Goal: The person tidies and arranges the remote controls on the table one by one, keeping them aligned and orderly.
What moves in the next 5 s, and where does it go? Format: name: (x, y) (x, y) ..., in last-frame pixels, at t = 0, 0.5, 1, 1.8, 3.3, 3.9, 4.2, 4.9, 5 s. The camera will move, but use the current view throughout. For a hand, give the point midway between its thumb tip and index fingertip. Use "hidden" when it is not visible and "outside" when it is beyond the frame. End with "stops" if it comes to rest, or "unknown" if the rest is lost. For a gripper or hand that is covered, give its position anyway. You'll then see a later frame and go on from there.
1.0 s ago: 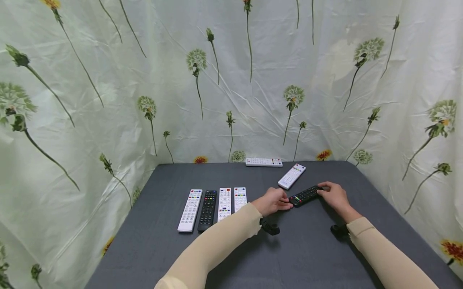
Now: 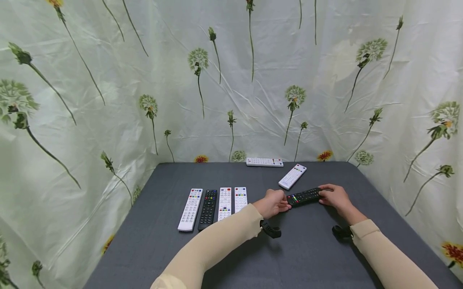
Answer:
black remote control with rounded ends: (305, 196) (301, 192) (290, 187) (273, 190) (257, 203) stops
left hand: (283, 200) (284, 192) (273, 180) (256, 174) (251, 183) stops
right hand: (319, 192) (314, 188) (306, 186) (282, 199) (257, 211) stops

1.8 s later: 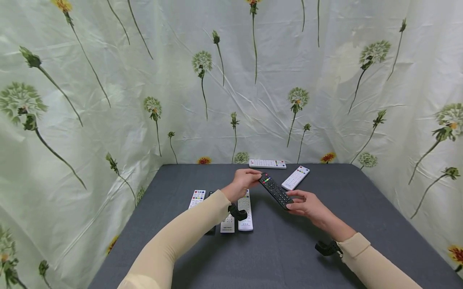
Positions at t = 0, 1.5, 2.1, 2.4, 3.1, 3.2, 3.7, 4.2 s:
black remote control with rounded ends: (276, 191) (260, 204) stops
left hand: (259, 175) (254, 184) stops
right hand: (285, 201) (260, 213) stops

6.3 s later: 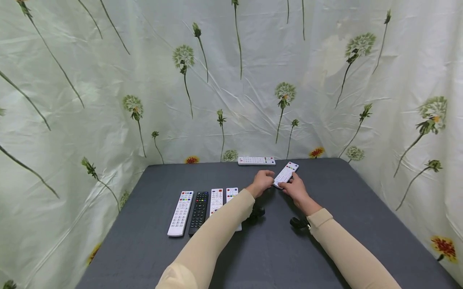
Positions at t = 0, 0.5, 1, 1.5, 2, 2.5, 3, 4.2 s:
white remote control with blue logo: (286, 174) (285, 176) (283, 176) (279, 178) (273, 180) (267, 188) (266, 194) (264, 203)
left hand: (272, 178) (275, 183) (274, 185) (271, 188) (266, 186) (257, 175) (254, 173) (251, 183)
right hand: (285, 179) (285, 182) (284, 183) (281, 186) (276, 190) (271, 198) (270, 205) (269, 211)

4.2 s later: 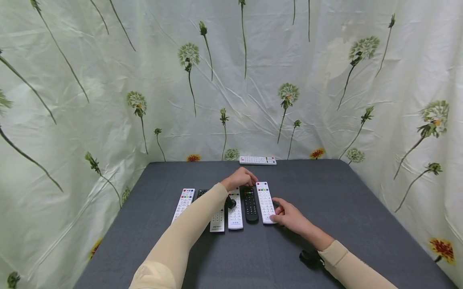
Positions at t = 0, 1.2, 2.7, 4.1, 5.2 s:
left hand: (253, 183) (253, 184) (241, 162) (241, 161) (241, 167)
right hand: (270, 210) (269, 211) (271, 162) (271, 165) (271, 160)

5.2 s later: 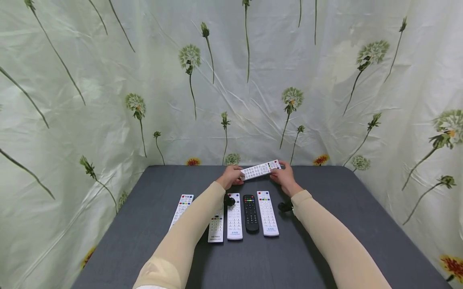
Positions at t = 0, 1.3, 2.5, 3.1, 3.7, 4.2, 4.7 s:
white remote control with red logo: (260, 169) (277, 163) (283, 195) (286, 206) (285, 209) stops
left hand: (242, 172) (268, 180) (275, 179) (274, 180) (270, 179) (269, 182) (273, 188)
right hand: (274, 166) (281, 155) (284, 182) (285, 194) (284, 199) (283, 204) (285, 204)

